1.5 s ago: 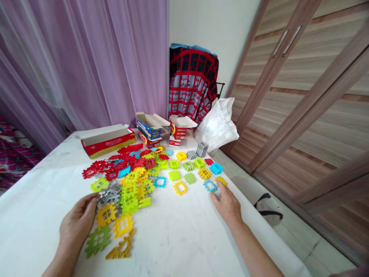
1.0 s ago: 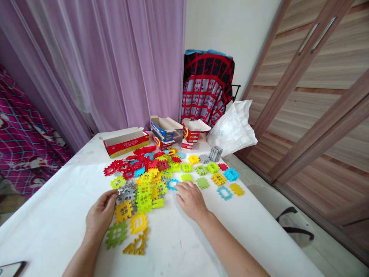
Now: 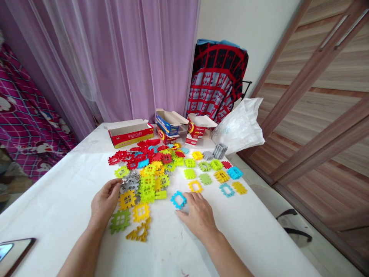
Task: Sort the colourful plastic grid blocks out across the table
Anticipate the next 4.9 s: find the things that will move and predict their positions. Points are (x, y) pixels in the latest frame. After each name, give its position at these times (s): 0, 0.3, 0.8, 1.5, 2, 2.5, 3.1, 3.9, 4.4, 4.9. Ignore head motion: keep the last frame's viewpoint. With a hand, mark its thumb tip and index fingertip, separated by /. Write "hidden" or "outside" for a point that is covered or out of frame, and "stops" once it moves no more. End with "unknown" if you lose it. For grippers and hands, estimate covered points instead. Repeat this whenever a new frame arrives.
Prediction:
blue square frame block: (179, 200) (179, 200) (235, 170) stops
left hand: (119, 183)/(121, 182) (119, 184)/(121, 182) (118, 183)/(120, 182) (119, 183)/(120, 182) (119, 183)/(120, 182) (119, 183)/(120, 182) (119, 183)/(121, 182) (122, 184)/(124, 181) (141, 198)/(140, 182) (138, 194)/(140, 181)
right hand: (182, 208)/(182, 197) (186, 206)/(186, 192) (238, 171)/(245, 163) (237, 173)/(243, 164) (236, 173)/(242, 164) (226, 184)/(221, 182) (194, 198)/(189, 200) (180, 199)/(175, 194) (174, 196)/(167, 189) (174, 195)/(169, 189)

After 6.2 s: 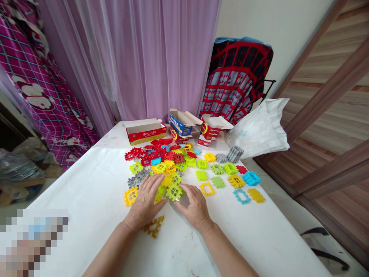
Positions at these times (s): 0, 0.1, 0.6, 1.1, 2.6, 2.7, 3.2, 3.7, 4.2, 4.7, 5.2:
lime green grid block: (174, 192) (175, 192) (189, 198) (191, 199) (231, 166) stops
left hand: (163, 196)/(164, 176) (158, 192)/(160, 174) (145, 183)/(146, 172) (145, 183)/(146, 173) (144, 182)/(143, 173) (144, 182)/(143, 173) (144, 182)/(143, 173) (144, 182)/(143, 173) (144, 182)/(143, 173) (144, 182)/(143, 173) (137, 180)/(138, 173)
right hand: (178, 200)/(179, 186) (178, 200)/(180, 188) (189, 206)/(194, 203) (193, 209)/(196, 204) (235, 168)/(239, 165) (234, 168)/(238, 165) (234, 170)/(238, 166) (233, 170)/(237, 167) (234, 171)/(237, 167) (235, 170)/(237, 166) (199, 186)/(195, 185)

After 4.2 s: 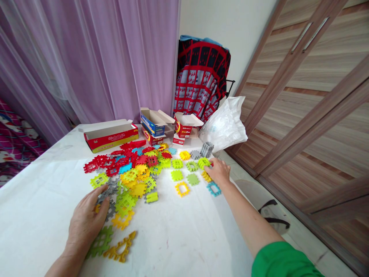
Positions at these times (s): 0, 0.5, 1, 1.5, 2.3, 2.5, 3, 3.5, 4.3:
olive green grid block: (100, 242) (100, 242) (100, 242) (100, 242) (100, 242) (92, 235) (92, 238) (167, 207) (167, 205)
left hand: (108, 198)/(108, 187) (108, 198)/(108, 187) (99, 197)/(100, 188) (93, 195)/(93, 188) (70, 197)/(70, 191) (72, 197)/(71, 191) (75, 195)/(74, 190) (78, 195)/(78, 189) (83, 193)/(81, 187)
right hand: (206, 166)/(209, 162) (207, 166)/(209, 161) (173, 189)/(169, 189) (127, 226)/(123, 218) (110, 238)/(113, 226) (83, 252)/(101, 226) (90, 254)/(98, 221) (180, 212)/(166, 196) (172, 215)/(173, 198)

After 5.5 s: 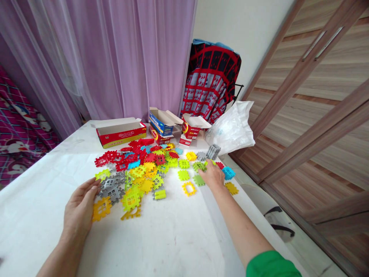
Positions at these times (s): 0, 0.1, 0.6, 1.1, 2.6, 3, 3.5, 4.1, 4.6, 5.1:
lime green grid block: hidden hidden hidden hidden (169, 207) (169, 205) (167, 202) (167, 200) (177, 205) (176, 204)
right hand: (201, 169)/(206, 162) (201, 169)/(206, 162) (200, 170)/(206, 162) (184, 180)/(181, 177) (177, 215)/(173, 202) (183, 209)/(171, 198) (175, 214)/(161, 210) (170, 212)/(161, 215) (182, 211)/(184, 203) (178, 212)/(180, 199)

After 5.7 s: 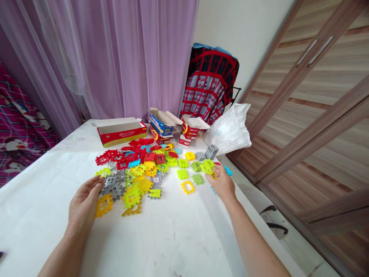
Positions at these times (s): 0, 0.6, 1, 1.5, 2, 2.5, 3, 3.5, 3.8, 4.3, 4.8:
lime green grid block: hidden hidden hidden hidden hidden (148, 174) (170, 196) (170, 201) stops
right hand: (206, 174)/(212, 167) (212, 165)/(215, 159) (211, 165)/(215, 159) (201, 164)/(198, 161) (143, 176)/(142, 170) (153, 180)/(150, 166) (173, 204)/(174, 187) (175, 209)/(174, 193) (179, 205)/(173, 194) (172, 207)/(172, 194) (175, 209)/(176, 192)

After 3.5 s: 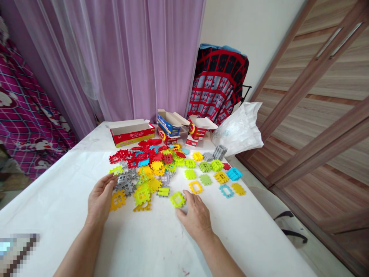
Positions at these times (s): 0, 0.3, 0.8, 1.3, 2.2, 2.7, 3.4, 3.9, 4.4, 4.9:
lime green grid block: (178, 200) (179, 199) (179, 200) (180, 199) (219, 163) (218, 162) stops
right hand: (182, 208)/(182, 192) (187, 204)/(181, 193) (180, 206)/(180, 193) (183, 208)/(184, 191) (222, 168)/(229, 158) (220, 165)/(225, 155) (218, 167)/(224, 155) (216, 168)/(222, 157) (216, 169)/(221, 159) (221, 163)/(227, 155)

